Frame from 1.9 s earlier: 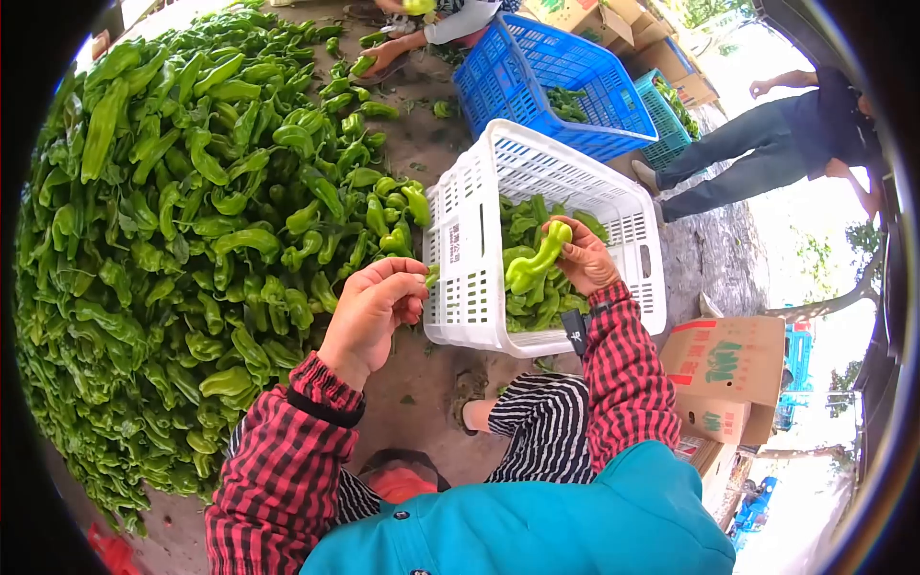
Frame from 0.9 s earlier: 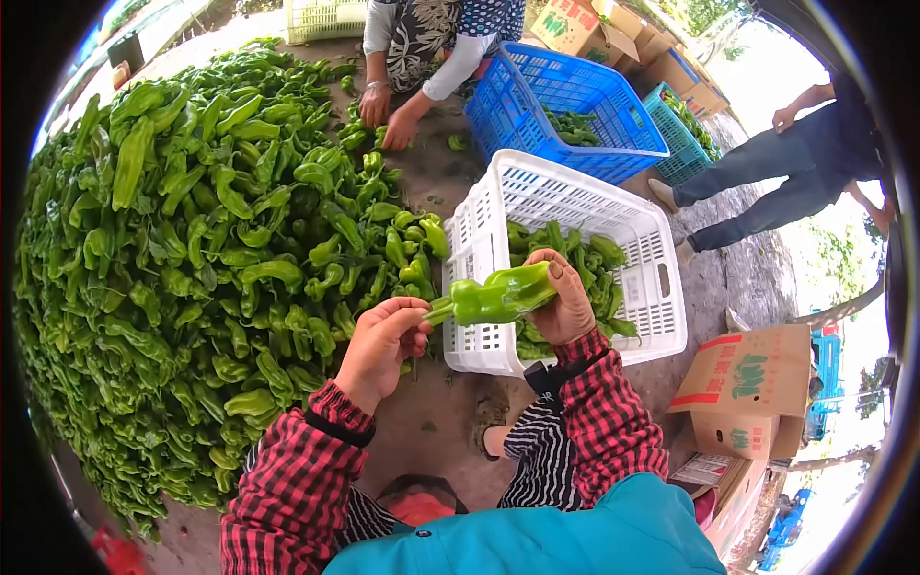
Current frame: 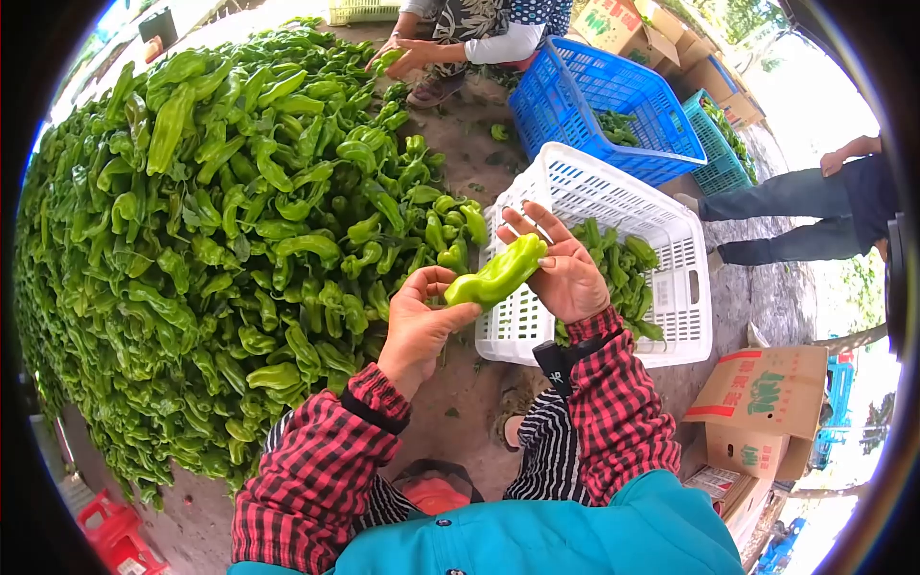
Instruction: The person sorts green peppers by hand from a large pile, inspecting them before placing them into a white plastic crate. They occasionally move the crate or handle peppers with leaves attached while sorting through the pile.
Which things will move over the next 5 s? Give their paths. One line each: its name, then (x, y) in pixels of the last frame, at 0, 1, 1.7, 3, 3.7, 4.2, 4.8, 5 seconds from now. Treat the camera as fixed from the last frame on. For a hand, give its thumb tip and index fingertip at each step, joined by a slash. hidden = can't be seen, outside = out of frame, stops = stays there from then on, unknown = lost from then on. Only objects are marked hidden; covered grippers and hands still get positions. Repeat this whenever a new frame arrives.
white plastic crate: (592, 259) (588, 256) (580, 265) (535, 257) stops
light green pepper: (496, 275) (474, 296) stops
long broad green pepper: hidden hidden hidden (304, 281) (575, 263) hidden hidden hidden
green pepper with curled stem: hidden hidden hidden (294, 187) (299, 186) (303, 200) (297, 185) (325, 237)
wrinkled light green pepper: hidden hidden hidden (259, 168) (259, 168) (259, 168) (322, 175) (383, 253)
left hand: (477, 303)/(457, 274) (444, 289)/(438, 270) (351, 296)/(334, 273) (297, 286)/(299, 272) (310, 198)/(292, 199) (302, 226)/(300, 223) (293, 212)/(294, 205) (329, 267)/(347, 263)
right hand: (551, 258)/(532, 205) (536, 215)/(558, 188) (541, 266)/(555, 207) (409, 377)/(408, 361) (595, 269)/(549, 250) (473, 313)/(453, 314) (454, 327)/(439, 324) (430, 330)/(427, 314)

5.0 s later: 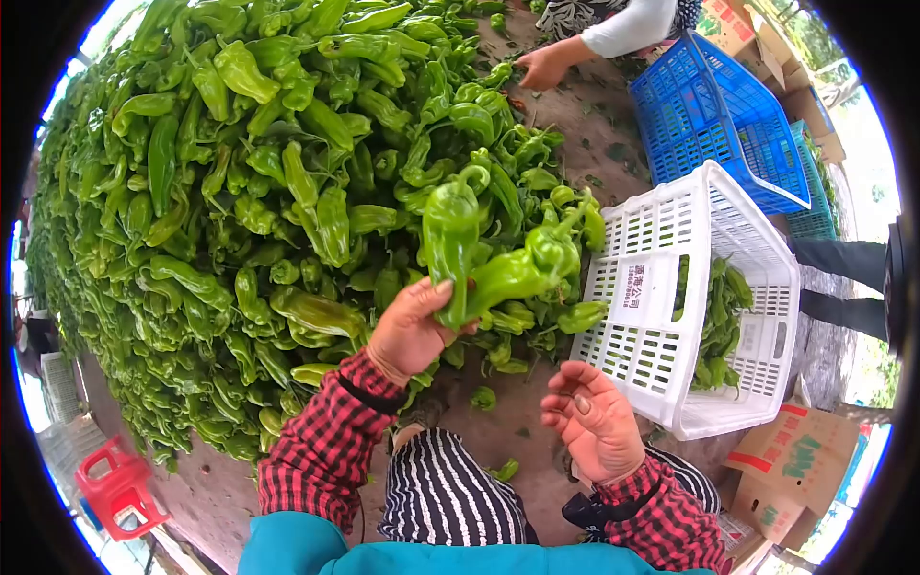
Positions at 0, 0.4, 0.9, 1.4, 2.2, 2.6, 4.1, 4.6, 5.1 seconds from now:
green pepper with curled stem: (451, 244) (572, 365) (740, 315) hidden hidden hidden hidden hidden hidden
wrinkled light green pepper: (520, 270) (600, 403) hidden hidden hidden hidden hidden hidden hidden
green pepper with leafy stem: hidden (330, 227) (331, 214) (493, 354) (538, 474) (545, 480) (560, 455) (611, 460) (646, 478)
pepper leaf sprig: hidden hidden hidden (499, 241) (488, 320) (476, 392) hidden hidden hidden
slender green pepper: hidden hidden hidden (366, 223) (366, 223) (366, 223) (532, 443) (533, 455) (544, 455)
curved pale green pepper: hidden hidden hidden (303, 235) (303, 235) (303, 235) (339, 245) (688, 271) outside
left hand: (438, 279)/(464, 274) (540, 444)/(549, 390) (343, 231)/(315, 215) (483, 364)/(498, 332) (507, 343)/(511, 363) (367, 240)/(340, 224) (349, 251)/(326, 235) (527, 290)/(503, 212) unknown
right hand: (582, 401)/(569, 368) (555, 422)/(588, 355) (773, 362)/(728, 318) (579, 406)/(559, 385) (526, 461)/(520, 439) (534, 469)/(533, 448) (572, 456)/(566, 421) (575, 459)/(575, 430) (590, 474)/(593, 441)

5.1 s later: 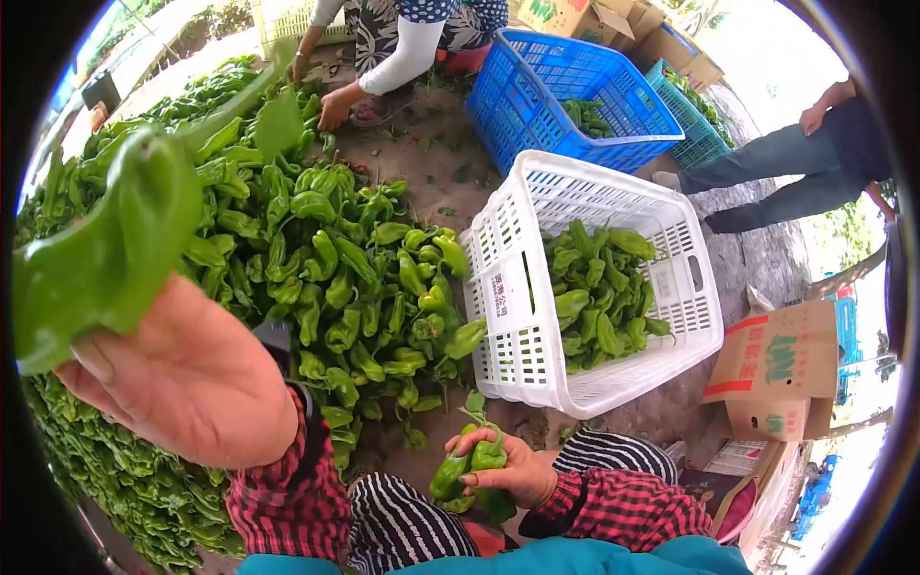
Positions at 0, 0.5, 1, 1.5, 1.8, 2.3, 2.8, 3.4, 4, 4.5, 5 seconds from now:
green pepper with leafy stem: (492, 474) (497, 473) (638, 314) hidden hidden hidden hidden hidden hidden hidden hidden
slender green pepper: (450, 473) (457, 474) (603, 355) hidden hidden hidden hidden hidden hidden hidden hidden
stubby green pepper with long stem: hidden hidden hidden (346, 329) (410, 381) (457, 428) (469, 420) (485, 379) hidden hidden hidden
long light green pepper: hidden hidden hidden hidden hidden hidden (378, 307) (445, 378) (584, 297) hidden hidden
thick glossy green pepper: hidden hidden hidden hidden hidden hidden hidden hidden hidden (348, 293) (480, 378)
left hand: (91, 339)/(53, 264) (439, 281)/(441, 262) (370, 406)/(364, 390) (353, 342)/(340, 316) (406, 396)/(402, 343) (382, 303)/(361, 295) (354, 333)/(365, 325) (427, 433)/(455, 424) (338, 289)/(324, 254) (339, 314)/(339, 294) (413, 344)/(413, 336)
right hand: (466, 480)/(460, 451) (477, 483)/(467, 449) (645, 325)/(668, 287) (486, 406)/(488, 373) (437, 412)/(446, 373) (445, 445)/(441, 412) (465, 437)/(451, 409) (489, 392)/(469, 379) (663, 285)/(638, 279) (559, 335)/(530, 308) (483, 377)/(478, 362)

